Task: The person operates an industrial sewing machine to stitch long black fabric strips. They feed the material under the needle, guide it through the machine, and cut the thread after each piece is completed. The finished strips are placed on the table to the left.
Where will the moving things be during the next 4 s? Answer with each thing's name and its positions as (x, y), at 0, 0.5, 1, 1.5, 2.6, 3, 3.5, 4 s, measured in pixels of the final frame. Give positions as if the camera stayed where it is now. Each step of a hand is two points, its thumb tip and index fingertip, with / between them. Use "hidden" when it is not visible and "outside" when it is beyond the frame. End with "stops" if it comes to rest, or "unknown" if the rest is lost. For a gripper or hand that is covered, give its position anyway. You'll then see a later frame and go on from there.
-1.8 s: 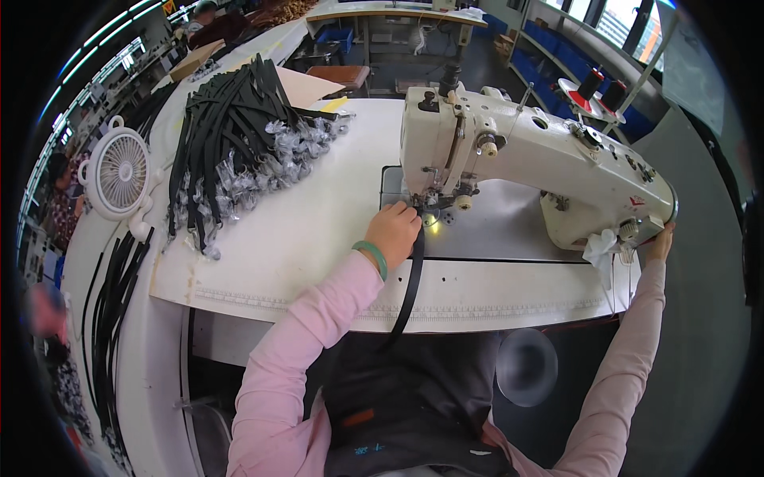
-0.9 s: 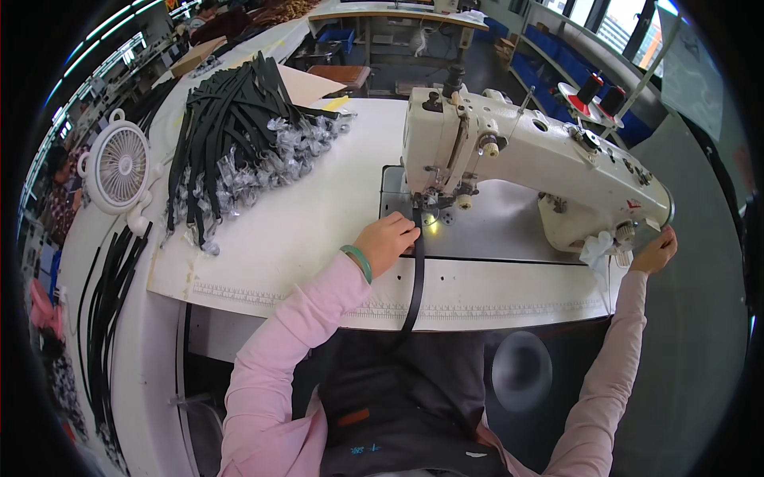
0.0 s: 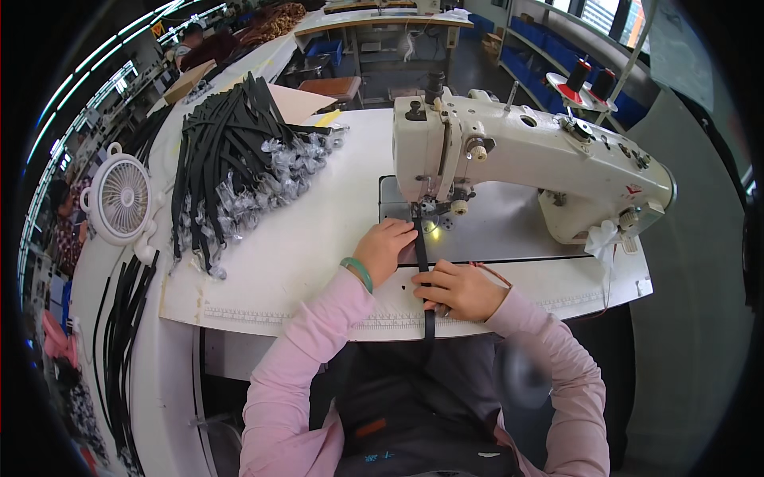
black strap with wrapped clasp: (427, 298) (425, 275) (425, 271) (429, 300) (426, 267) (422, 253) (422, 262) (420, 260)
black strap with wrapped clasp: hidden hidden (380, 130) (372, 159) (231, 130) (106, 287) hidden hidden
metal thread snips: (443, 310) (460, 290) (476, 271) hidden (445, 295) (441, 295) (435, 298) (435, 305)
left hand: (400, 245)/(414, 232) (416, 180)/(404, 153) (367, 171)/(368, 150) (378, 245)/(373, 218) (182, 185)/(182, 171) (82, 390)/(84, 373) (290, 282)/(296, 266) (409, 250)/(413, 239)
right hand: (433, 307)/(422, 294) (441, 295)/(432, 271) (455, 264)/(458, 258) (420, 234)/(417, 225) (433, 285)/(427, 277) (437, 283)/(430, 277) (432, 291)/(425, 282) (433, 297)/(426, 289)

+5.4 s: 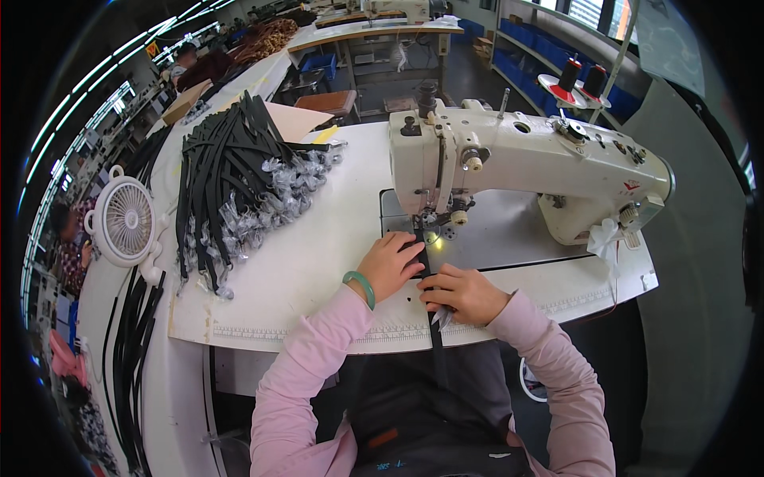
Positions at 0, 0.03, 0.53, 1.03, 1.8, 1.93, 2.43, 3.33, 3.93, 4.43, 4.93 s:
black strap with wrapped clasp: (426, 270) (426, 269) (424, 259) (420, 239) (419, 229) (419, 230) (396, 138) (398, 135) (391, 135) (338, 174) hidden
metal thread snips: (443, 316) (443, 316) (443, 315) (446, 313) (451, 316) (469, 310) (505, 298) hidden hidden hidden hidden
left hand: (418, 267)/(421, 245) (418, 267)/(421, 245) (420, 268)/(423, 245) (422, 270)/(424, 246) (421, 267)/(421, 251) (417, 263)/(418, 253) (410, 244)/(409, 241) (410, 218)/(417, 215) (407, 218)/(414, 214) (411, 236)/(405, 234) unknown
right hand: (441, 307)/(432, 301) (441, 307)/(432, 301) (436, 306)/(430, 297) (437, 307)/(429, 297) (445, 304)/(438, 294) (458, 298)/(457, 287) (493, 282)/(493, 273) (667, 199)/(663, 200) (670, 186)/(663, 192) (673, 185)/(667, 187) (677, 186)/(672, 188)

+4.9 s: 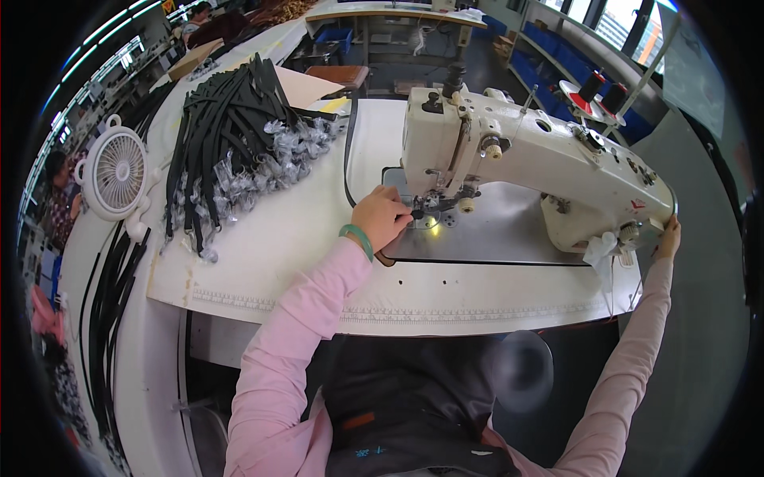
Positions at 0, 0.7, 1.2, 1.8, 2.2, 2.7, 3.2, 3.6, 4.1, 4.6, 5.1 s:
black strap with wrapped clasp: hidden hidden (353, 132) (341, 140) (347, 139) (348, 166) (369, 186) (368, 212) (364, 236) (374, 341) (424, 320)
metal thread snips: hidden hidden hidden hidden hidden hidden hidden (474, 290) (432, 277) (436, 298) (436, 311)
right hand: (673, 213)/(668, 214) (660, 220)/(651, 216) (670, 227)/(662, 226) (669, 205)/(663, 206) (671, 213)/(665, 214) (662, 219)/(655, 217) (631, 235)/(622, 230) (471, 284)/(464, 271) (430, 274)/(417, 261) (433, 294)/(422, 284) (439, 304)/(426, 298)

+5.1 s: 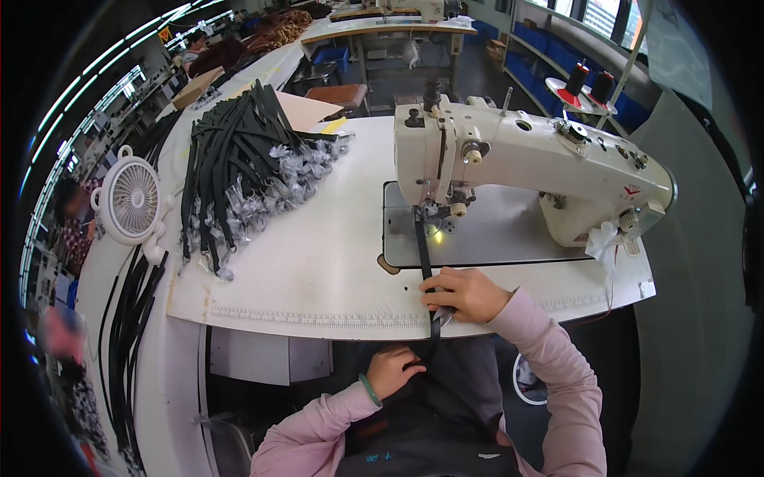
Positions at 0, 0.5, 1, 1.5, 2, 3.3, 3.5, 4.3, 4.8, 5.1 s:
black strap with wrapped clasp: (434, 324) (432, 292) (429, 274) (428, 261) (427, 252) (422, 240) (422, 238) (420, 230) (419, 222) (429, 223)
metal thread snips: (444, 315) (444, 315) (448, 311) (449, 308) (448, 309) (445, 314) (445, 311) (446, 279) (581, 250) hidden
left hand: (427, 370)/(414, 361) (403, 287)/(421, 268) (421, 267)/(417, 244) (424, 267)/(421, 242) (424, 268)/(421, 242) (420, 271)/(418, 243) (420, 271)/(419, 244) (409, 255)/(420, 246) (420, 250)/(422, 233) (427, 246)/(431, 234)
right hand: (447, 308)/(433, 302) (451, 309)/(433, 302) (447, 307)/(427, 298) (447, 303)/(431, 296) (444, 303)/(430, 296) (436, 307)/(430, 294) (441, 305)/(429, 293) (453, 277)/(429, 260) (574, 226)/(574, 211) (692, 184)/(695, 182)

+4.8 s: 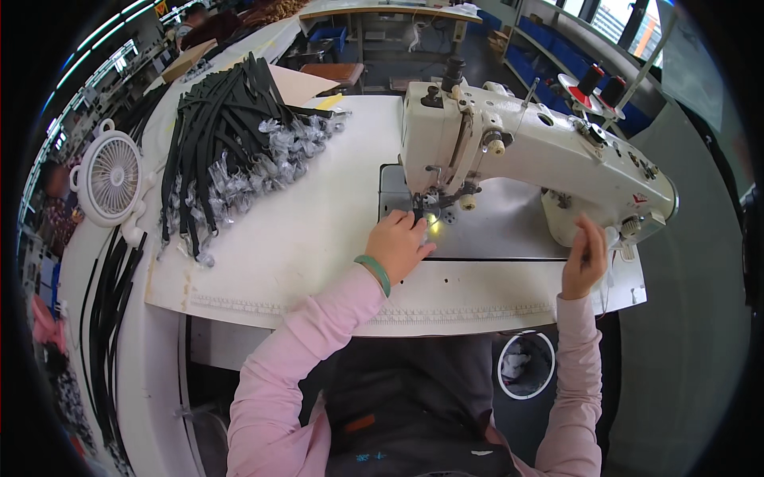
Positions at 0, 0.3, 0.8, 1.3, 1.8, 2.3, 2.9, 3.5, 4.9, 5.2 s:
left hand: (419, 239)/(422, 222) (425, 236)/(430, 223) (416, 235)/(421, 225) (417, 231)/(421, 221) (419, 229)/(421, 220) (411, 229)/(418, 219) (416, 228)/(422, 218) (411, 228)/(417, 219) stops
right hand: (582, 230)/(584, 214) (692, 201)/(695, 199) (677, 214)/(669, 212) (671, 223)/(664, 219) (677, 204)/(672, 207) (676, 199)/(673, 199) (679, 204)/(674, 208) (676, 197)/(675, 195) (674, 206)/(667, 206) (662, 226)/(656, 222)

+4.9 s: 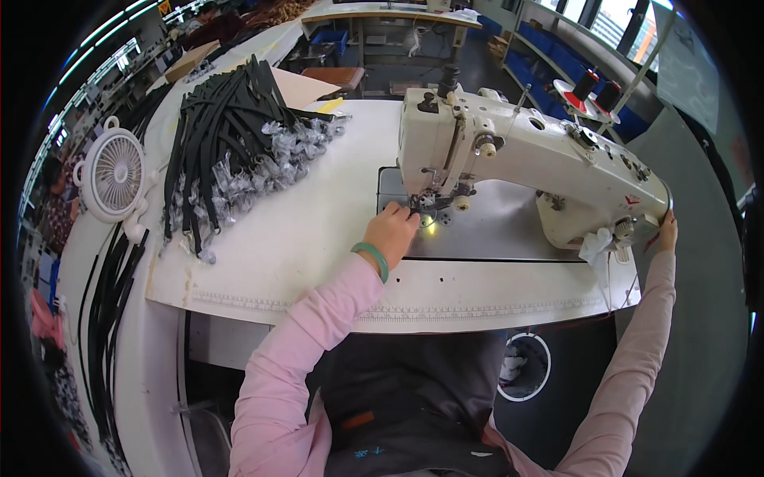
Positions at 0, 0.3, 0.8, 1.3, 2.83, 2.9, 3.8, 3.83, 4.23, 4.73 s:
black strap with wrapped clasp: (414, 207) (411, 208) (391, 136) (380, 136) (396, 133) (396, 133) hidden hidden hidden hidden
black strap with wrapped clasp: hidden hidden hidden hidden (404, 317) (405, 312) (392, 299) (395, 298) (411, 295) (417, 296)
left hand: (409, 228)/(411, 225) (406, 228)/(409, 222) (392, 197)/(391, 194) (386, 191)/(391, 180) (358, 240)/(347, 207) (375, 264)/(374, 227) (396, 236)/(398, 224) (399, 233)/(402, 221) (402, 234)/(412, 220) (407, 240)/(416, 225)
right hand: (670, 208)/(663, 208) (658, 228)/(652, 224) (676, 196)/(675, 198) (660, 216)/(652, 210) (408, 364)/(405, 367) (409, 359)/(405, 364) (665, 194)/(663, 195) (667, 190)/(665, 192) (663, 178)/(664, 183) (665, 178)/(666, 184)

